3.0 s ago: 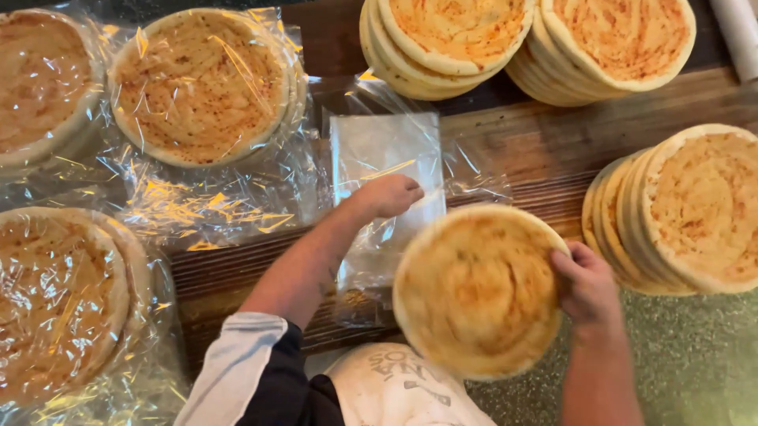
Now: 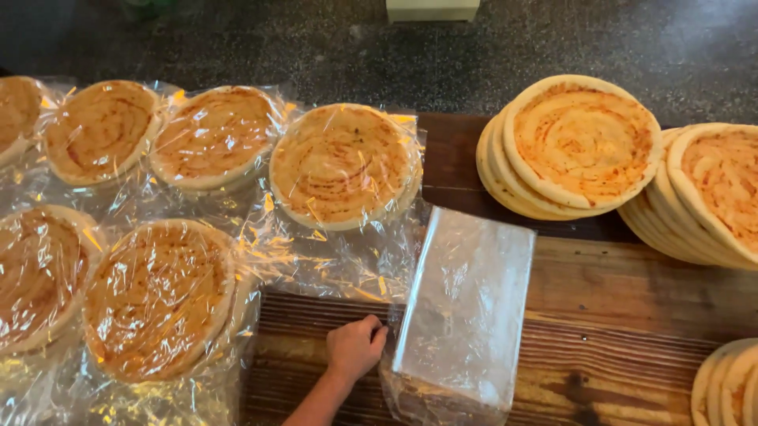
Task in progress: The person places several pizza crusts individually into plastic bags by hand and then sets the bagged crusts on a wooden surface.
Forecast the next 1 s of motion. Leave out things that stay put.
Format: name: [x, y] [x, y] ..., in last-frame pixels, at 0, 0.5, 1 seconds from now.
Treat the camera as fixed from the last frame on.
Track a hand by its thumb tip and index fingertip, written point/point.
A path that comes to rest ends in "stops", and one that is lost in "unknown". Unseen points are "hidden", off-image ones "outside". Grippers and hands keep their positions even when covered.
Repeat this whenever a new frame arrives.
stack of clear plastic bags: [463, 310] [459, 318] [520, 324]
left hand: [383, 328]/[377, 333] [399, 327]/[387, 339] [477, 347]/[463, 340]

